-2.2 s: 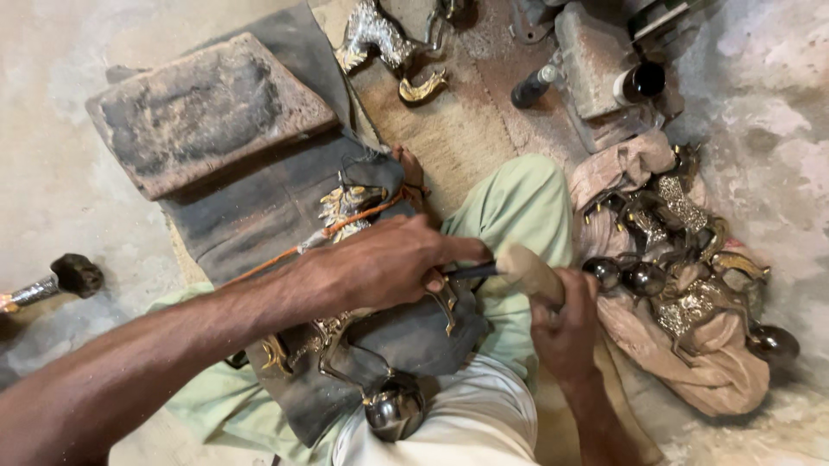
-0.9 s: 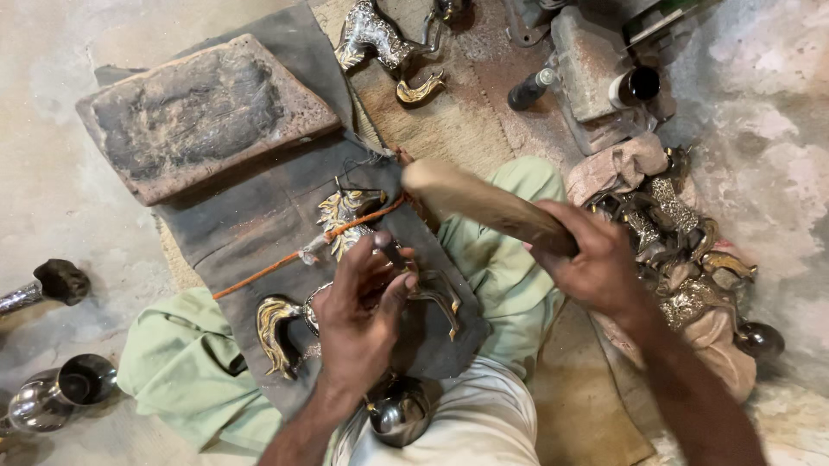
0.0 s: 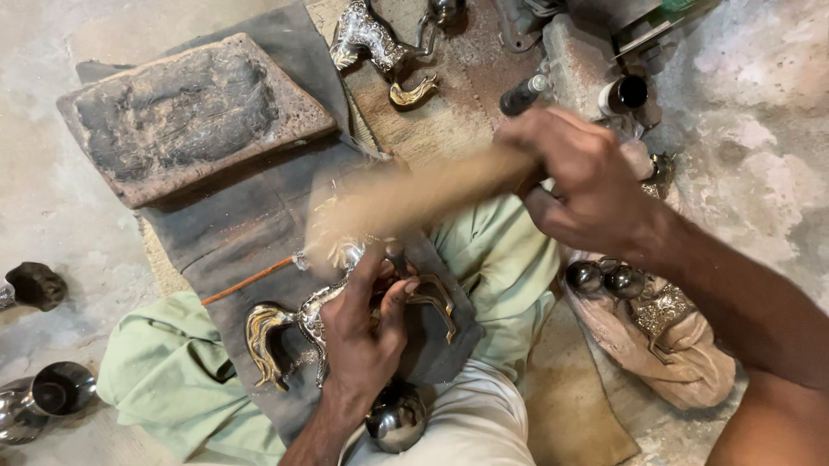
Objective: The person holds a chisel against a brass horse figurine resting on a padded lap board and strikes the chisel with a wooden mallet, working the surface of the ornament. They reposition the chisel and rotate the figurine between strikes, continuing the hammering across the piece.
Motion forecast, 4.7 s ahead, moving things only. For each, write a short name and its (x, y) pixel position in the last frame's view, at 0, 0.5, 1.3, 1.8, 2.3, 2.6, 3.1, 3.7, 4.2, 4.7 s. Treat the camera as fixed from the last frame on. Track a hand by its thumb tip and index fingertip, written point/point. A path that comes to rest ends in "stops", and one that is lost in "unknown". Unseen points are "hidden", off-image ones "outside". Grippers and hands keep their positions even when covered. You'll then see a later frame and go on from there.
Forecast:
dark metal chisel: (394, 256) (398, 258) (405, 262) (407, 260) (410, 259) (413, 263) (60, 383) (255, 348) (280, 360) (288, 368)
flat pale wooden mallet stick: (440, 192) (452, 194) (491, 165) (439, 220) (460, 187) (468, 197) (492, 227) (436, 200) (345, 227) (269, 265)
left hand: (402, 282)/(395, 252) (400, 285)/(399, 257) (405, 285)/(397, 250) (407, 282)/(401, 246) (408, 280)/(405, 234) (408, 287)/(410, 248) (110, 372)/(27, 376) (286, 369)/(256, 330) (300, 369)/(270, 347) (305, 374)/(283, 365)
right hand: (530, 173)/(499, 143) (520, 186)/(488, 147) (508, 192)/(475, 153) (522, 191)/(497, 158) (541, 201)/(507, 165) (551, 209)/(527, 178) (488, 295)/(496, 256) (458, 267)/(456, 211) (401, 209)/(379, 181) (300, 216)/(257, 199)

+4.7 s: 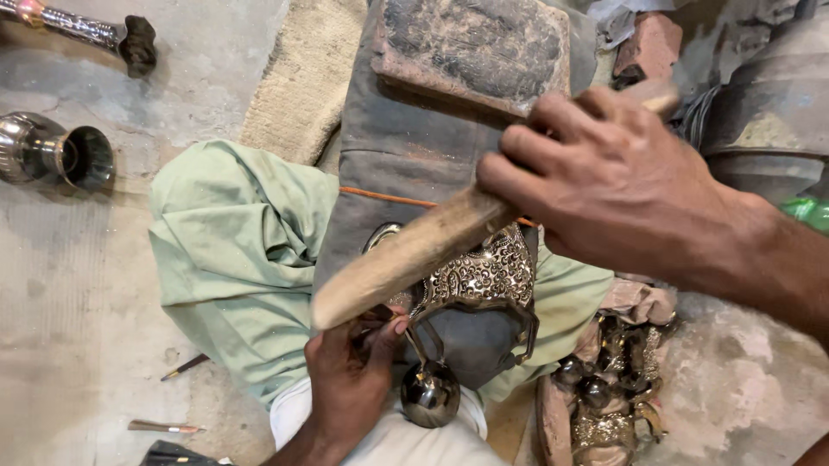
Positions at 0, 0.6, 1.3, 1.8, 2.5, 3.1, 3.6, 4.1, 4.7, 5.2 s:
dark metal chisel: (382, 306) (379, 318) (373, 331) (381, 339) (378, 344) (376, 348) (385, 348) (387, 352) (390, 357) (398, 367)
flat pale wooden mallet stick: (466, 220) (346, 228) (336, 248) (409, 269) (430, 268) (347, 264) (428, 268) (462, 266) (384, 309) (401, 322)
left hand: (398, 321)/(383, 300) (397, 330)/(379, 307) (394, 340)/(382, 320) (395, 346)/(385, 326) (398, 354)/(388, 334) (396, 358)/(387, 334) (399, 362)/(390, 334) (402, 363)/(396, 341) (404, 373)/(394, 346) (412, 379)/(404, 352)
right hand: (530, 203)/(510, 167) (469, 228)/(450, 193) (460, 236)/(440, 205) (484, 243)/(447, 220) (496, 235)/(462, 211) (520, 230)/(492, 205) (521, 235)/(478, 208) (544, 226)/(489, 206) (498, 263)/(460, 230) (513, 284)/(477, 248)

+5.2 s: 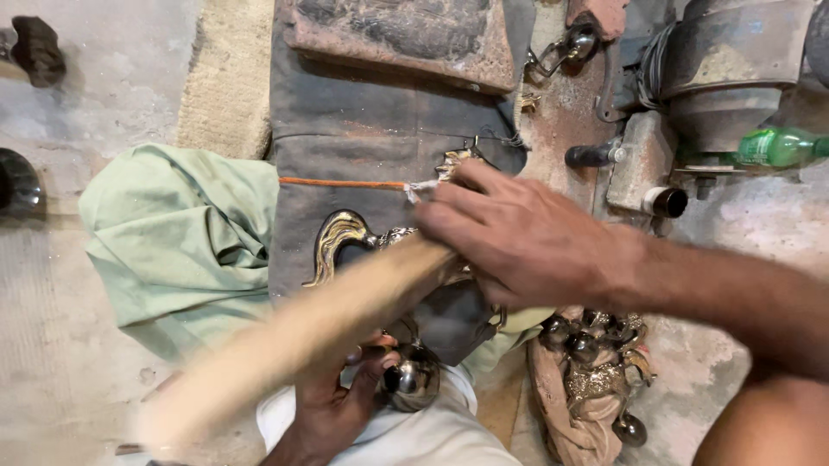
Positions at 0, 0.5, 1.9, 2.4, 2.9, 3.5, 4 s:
dark metal chisel: (370, 349) (255, 283) (436, 287) (431, 276) (421, 261) (410, 251) (385, 246)
flat pale wooden mallet stick: (350, 304) (589, 299) (489, 390) (489, 390) hidden hidden hidden
thick dark brown wooden mallet stick: hidden hidden (562, 284) (619, 247) (560, 256) (565, 222) (548, 212)
left hand: (386, 360)/(374, 334) (289, 299)/(242, 237) (398, 294)/(452, 272) (399, 283)/(445, 259) (398, 277)/(430, 247) (398, 277)/(414, 231) (389, 264)/(401, 235)
right hand: (470, 249)/(426, 217) (553, 305)/(577, 293) (574, 327)/(579, 276) (577, 302)/(595, 262) (603, 301)/(600, 233) (616, 266)/(602, 181) (628, 242)/(594, 178)

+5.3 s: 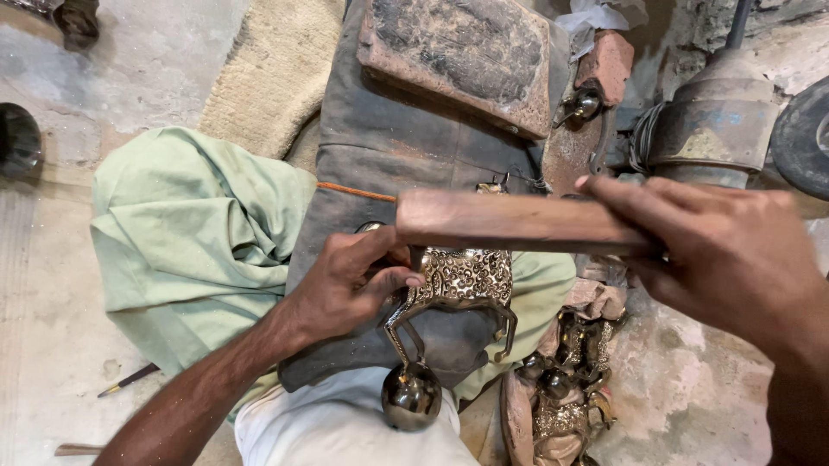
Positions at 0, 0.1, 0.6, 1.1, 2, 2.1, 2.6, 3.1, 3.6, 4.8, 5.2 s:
dark metal chisel: (416, 258) (416, 256) (414, 248) (420, 222) (437, 207) (438, 208) (448, 210) (453, 204) (443, 202) (453, 277) (457, 279)
thick dark brown wooden mallet stick: (538, 223) (538, 211) (532, 211) (540, 144) (555, 156) (547, 167) (586, 140) (588, 140) (566, 181) (553, 235) (562, 240)
left hand: (418, 275)/(425, 245) (419, 278)/(422, 247) (415, 270)/(421, 224) (418, 254)/(424, 200) (434, 240)/(439, 198) (434, 241)/(443, 196) (438, 241)/(454, 195) (441, 239)/(458, 186) (439, 241)/(454, 185) (443, 297)/(460, 253) (435, 301)/(465, 259)
right hand: (627, 260)/(603, 187) (613, 256)/(594, 183) (633, 244)/(605, 177) (585, 218)/(579, 132) (580, 225)/(576, 173) (577, 221)/(575, 174) (577, 221)/(594, 163) (584, 228)/(606, 193) (580, 251)/(593, 194) (578, 273)/(591, 229) (597, 254)/(613, 233)

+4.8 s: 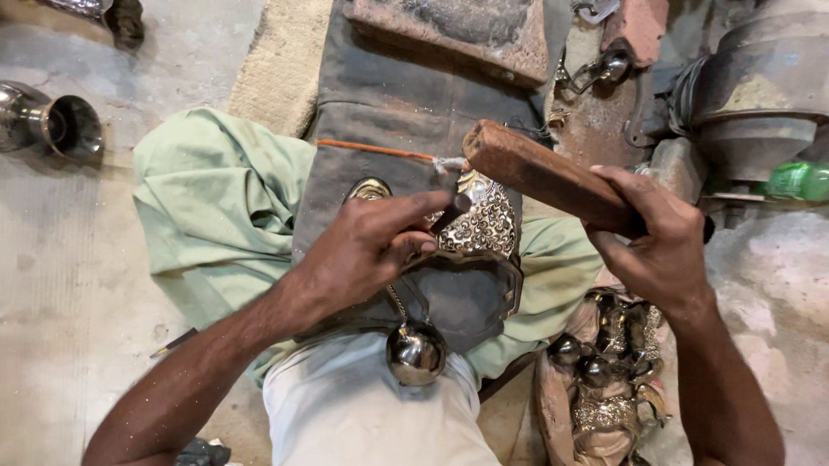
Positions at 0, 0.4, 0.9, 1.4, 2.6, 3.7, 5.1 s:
dark metal chisel: (443, 220) (449, 223) (450, 226) (450, 225) (459, 225) (393, 188) (505, 242)
thick dark brown wooden mallet stick: (560, 181) (570, 186) (632, 141) (561, 208) (711, 168) (591, 211) (574, 235)
left hand: (434, 242)/(448, 194) (429, 249)/(454, 201) (427, 252)/(458, 206) (410, 248)/(453, 204) (430, 242)/(476, 204) (409, 210)/(413, 177) (451, 262)/(524, 222)
right hand: (591, 222)/(600, 170) (611, 200)/(625, 171) (603, 203)/(615, 176) (623, 224)/(624, 196) (610, 241)/(631, 215) (622, 235)/(638, 203) (601, 274)/(613, 241)

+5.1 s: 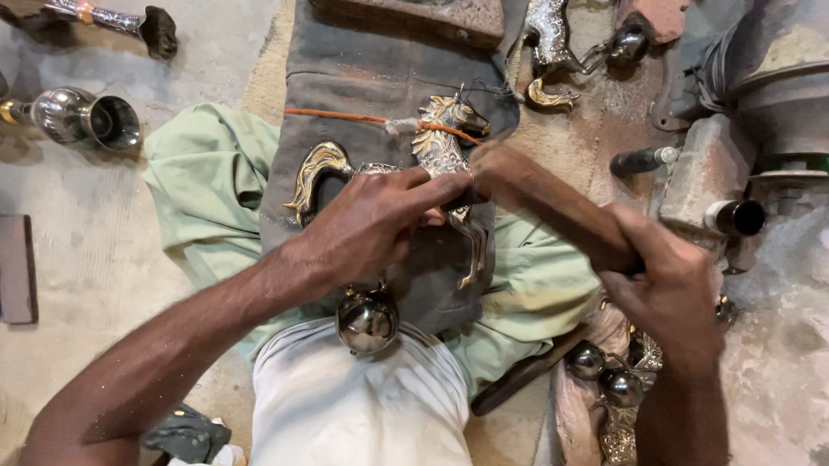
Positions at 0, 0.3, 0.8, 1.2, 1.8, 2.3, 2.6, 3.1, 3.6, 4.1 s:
thick dark brown wooden mallet stick: (560, 207) (575, 214) (591, 218) (660, 188) (712, 207) (763, 235) (644, 199) (605, 208) (623, 201) (675, 215)
left hand: (402, 225)/(471, 175) (400, 226)/(471, 177) (403, 232)/(476, 177) (430, 230)/(476, 184) (430, 226)/(472, 187) (424, 227)/(469, 186) (424, 222)/(472, 185) (427, 223)/(471, 184) (413, 217)/(468, 179) (415, 212)/(463, 175)
right hand: (594, 252)/(603, 212) (603, 248)/(625, 212) (605, 259)/(639, 228) (610, 254)/(638, 222) (613, 248)/(656, 230) (630, 236)/(676, 222) (615, 239)/(645, 224) (622, 237)/(654, 223) (614, 243)/(657, 223) (627, 240)/(659, 243)

